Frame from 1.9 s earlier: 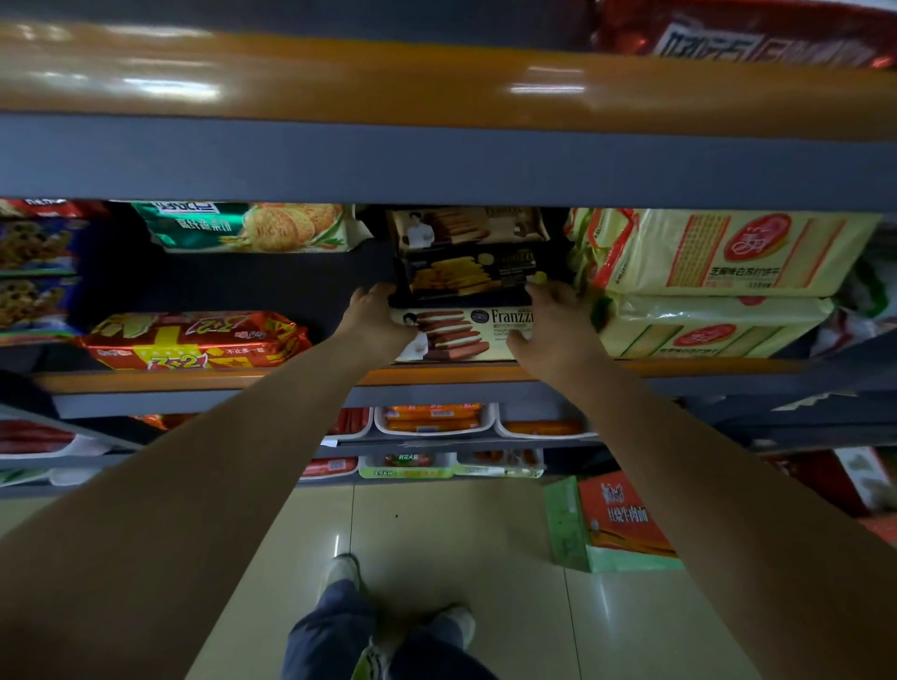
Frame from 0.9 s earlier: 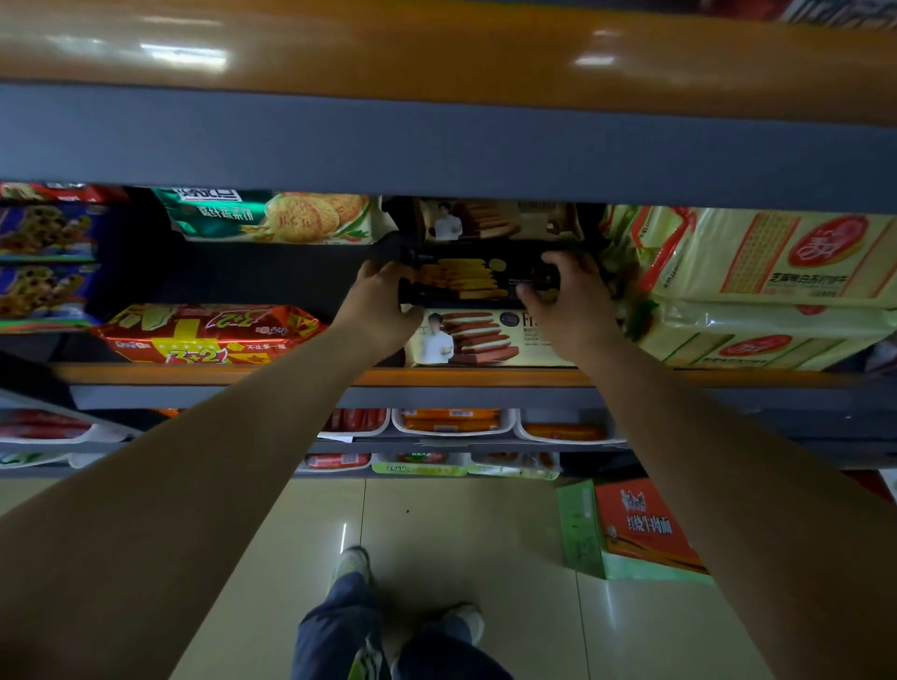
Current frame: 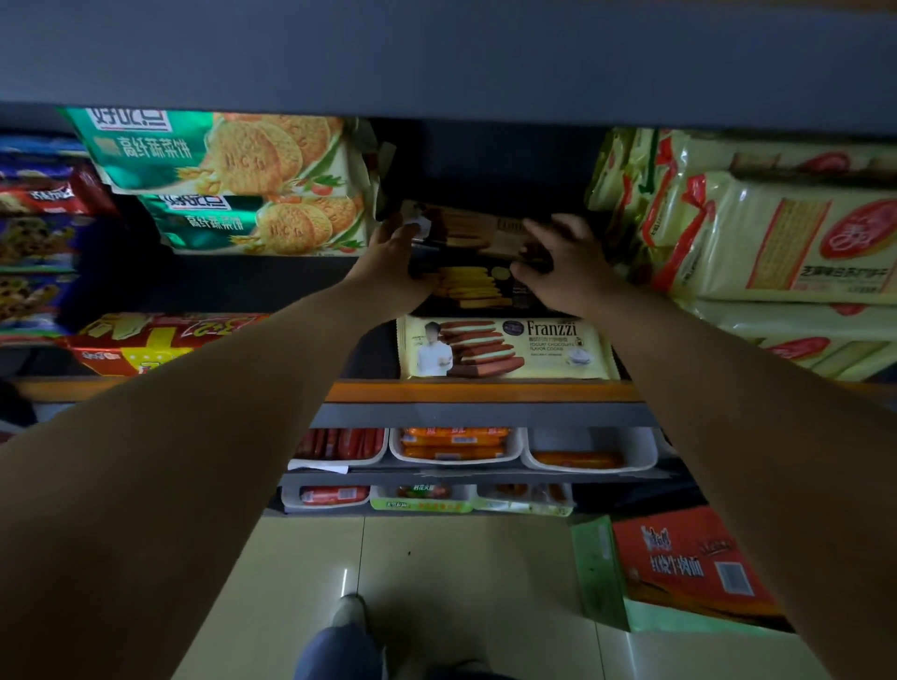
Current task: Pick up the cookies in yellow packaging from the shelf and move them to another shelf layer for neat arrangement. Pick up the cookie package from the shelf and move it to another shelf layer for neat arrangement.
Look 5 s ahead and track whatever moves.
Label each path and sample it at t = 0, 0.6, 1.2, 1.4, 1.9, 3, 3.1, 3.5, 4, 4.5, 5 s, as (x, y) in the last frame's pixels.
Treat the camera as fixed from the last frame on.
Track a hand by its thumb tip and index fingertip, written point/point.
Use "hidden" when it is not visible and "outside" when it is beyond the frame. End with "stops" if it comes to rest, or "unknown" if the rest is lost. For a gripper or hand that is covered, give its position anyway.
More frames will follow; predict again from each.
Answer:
cream Franzzi cookie pack: (505, 348) (505, 348) (496, 349) (486, 349) (488, 347) stops
tan Franzzi cookie pack: (474, 231) (480, 244) (482, 248) (482, 248) (482, 248) (482, 248) (482, 248) (482, 248) hidden hidden hidden
left hand: (434, 272)/(417, 219) (437, 273)/(434, 237) (461, 332)/(446, 277) (435, 341)/(430, 282) (432, 337)/(415, 281) (529, 421)/(542, 375) (589, 448)/(609, 405) outside/(870, 670) outside outside outside
right hand: (510, 263)/(524, 218) (522, 263)/(530, 238) (535, 323)/(560, 272) (518, 329)/(558, 269) (514, 330)/(545, 286) (667, 457)/(680, 419) (739, 524)/(753, 491) outside outside outside outside

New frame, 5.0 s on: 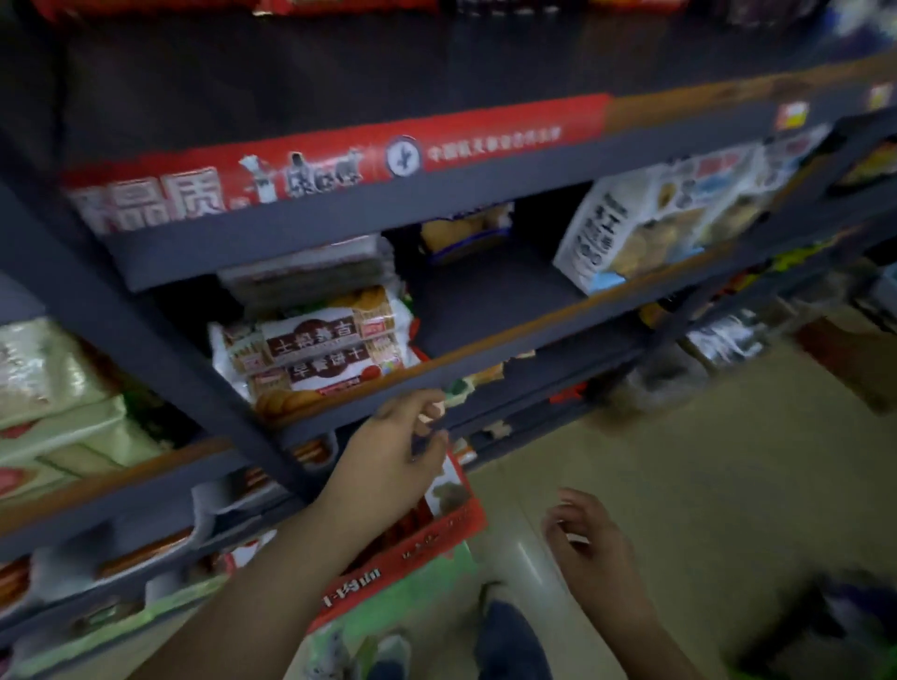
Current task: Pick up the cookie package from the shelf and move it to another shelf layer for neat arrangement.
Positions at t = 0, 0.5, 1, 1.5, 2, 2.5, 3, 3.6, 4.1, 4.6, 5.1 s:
white and brown breakfast biscuit packs: (317, 353) (317, 353) (319, 345) (324, 343) (332, 341) (320, 352) (320, 352) (320, 352) (320, 352) hidden hidden
white and blue baked roll snack bag: (648, 222) (648, 222) (648, 222) (648, 222) (648, 222) (648, 222) (648, 222) (663, 215) (685, 203) stops
left hand: (443, 427)/(447, 393) (371, 457)/(357, 436) (314, 460)/(294, 438) (309, 447)/(293, 417) (322, 452)/(306, 423) (398, 420)/(397, 396) (641, 279)/(582, 225) (647, 220)/(615, 194) (673, 242)/(643, 225) outside outside
right hand: (545, 530)/(547, 506) (434, 362)/(432, 291) (373, 343)/(357, 290) (376, 362)/(411, 272) (393, 356)/(414, 275) (483, 326)/(490, 290) (735, 262)/(739, 248) (772, 224)/(771, 212) (820, 183)/(816, 166) outside outside

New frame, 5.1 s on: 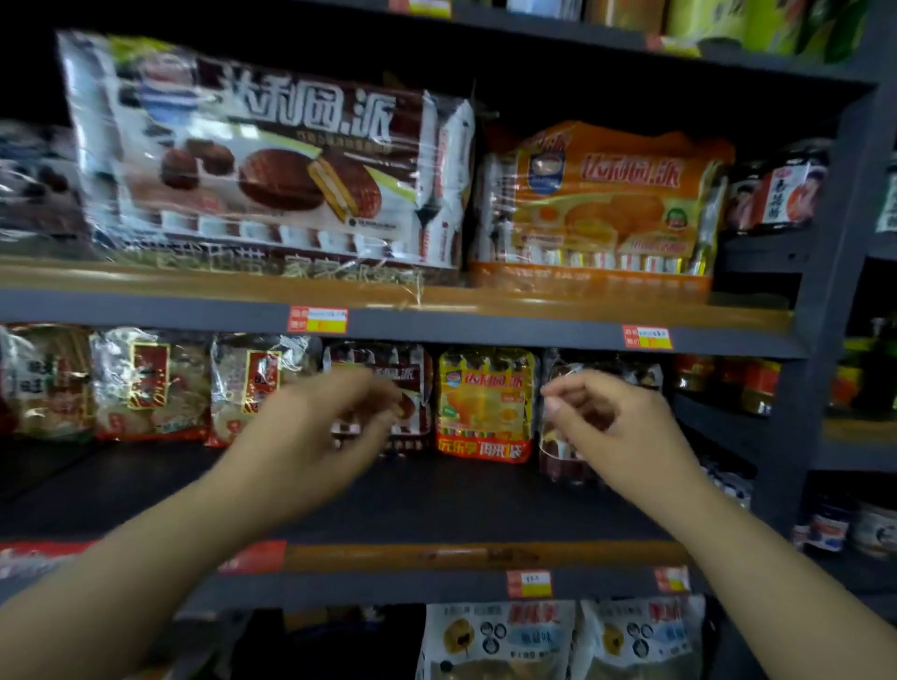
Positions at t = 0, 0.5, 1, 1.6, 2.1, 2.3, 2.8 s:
large Daliyuan chocolate pie pack: (278, 165) (286, 167) (294, 172) (277, 168) (253, 161) (273, 172) (249, 166)
left hand: (394, 421)/(403, 406) (180, 193)/(51, 141) (162, 220)/(86, 183) (134, 189)/(143, 209) (106, 182)/(132, 203) (131, 199)/(134, 203) (115, 203)/(65, 160)
right hand: (545, 403)/(538, 395) (387, 209)/(477, 191) (377, 226)/(432, 220) (401, 220)/(415, 232) (362, 212)/(397, 245) (387, 210)/(403, 252) (391, 211)/(445, 184)

